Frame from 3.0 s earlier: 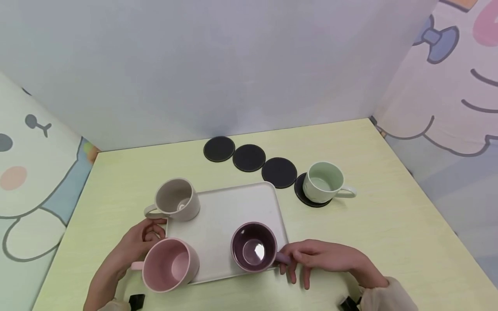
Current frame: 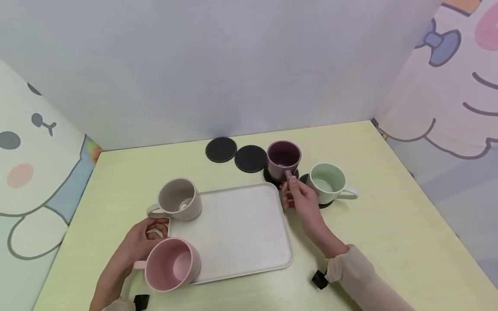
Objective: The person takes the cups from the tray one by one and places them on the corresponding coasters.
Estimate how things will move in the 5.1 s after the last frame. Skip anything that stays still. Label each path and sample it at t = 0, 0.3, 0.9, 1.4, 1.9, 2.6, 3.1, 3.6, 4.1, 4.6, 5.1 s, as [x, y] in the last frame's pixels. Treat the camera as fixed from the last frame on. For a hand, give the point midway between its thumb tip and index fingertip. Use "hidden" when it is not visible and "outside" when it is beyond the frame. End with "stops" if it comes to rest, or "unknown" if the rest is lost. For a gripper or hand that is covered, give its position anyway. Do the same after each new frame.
right hand: [288, 184] [288, 185] [321, 213] [362, 195] [355, 188] [352, 200] [351, 201] [343, 203] [331, 204] [325, 206] [346, 200]

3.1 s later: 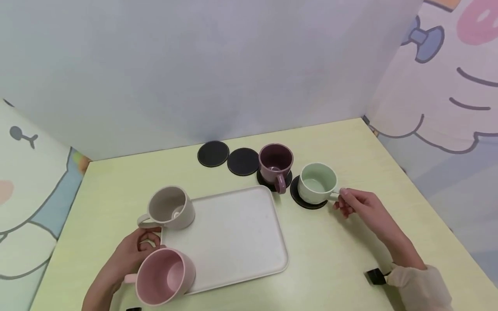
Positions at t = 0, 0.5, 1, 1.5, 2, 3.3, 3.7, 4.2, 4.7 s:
beige mug: [171, 207] [171, 207] [171, 207] [171, 207] [171, 207] [171, 207] [172, 207] [176, 197] [173, 168]
left hand: [159, 242] [158, 241] [159, 242] [157, 242] [158, 239] [144, 224] [148, 223] [145, 222] [153, 191]
right hand: [344, 201] [336, 203] [324, 205] [318, 207] [339, 199] [287, 239] [278, 246] stops

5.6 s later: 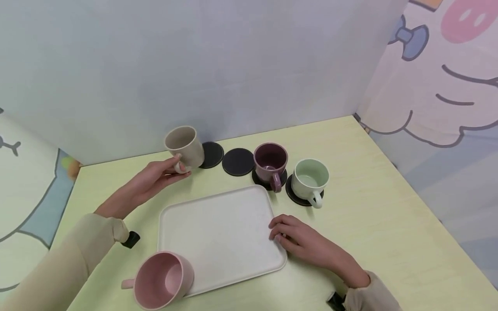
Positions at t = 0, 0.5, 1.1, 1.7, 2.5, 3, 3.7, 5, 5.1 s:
beige mug: [185, 148] [192, 145] [195, 143] [200, 142] stops
left hand: [178, 165] [189, 161] [193, 159] [199, 157] [199, 158] [182, 184] [149, 243] unknown
right hand: [276, 243] [276, 243] [276, 231] [277, 227] stops

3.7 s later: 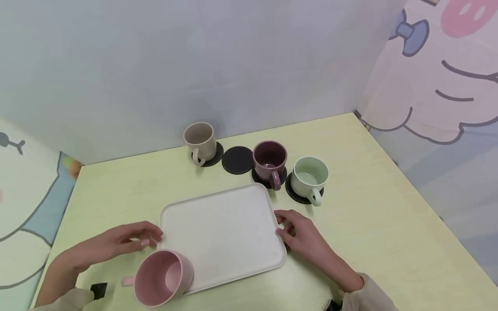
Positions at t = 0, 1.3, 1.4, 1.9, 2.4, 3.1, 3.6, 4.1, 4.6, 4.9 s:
pink mug: [163, 277] [163, 277] [163, 278] [164, 271] [171, 255] [200, 216] [211, 184] [216, 161] [224, 148] [232, 146]

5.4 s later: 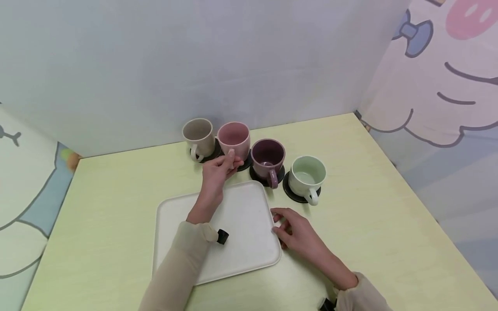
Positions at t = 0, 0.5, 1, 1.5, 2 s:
left hand: [236, 155] [236, 156] [238, 157] [231, 162] [237, 166]

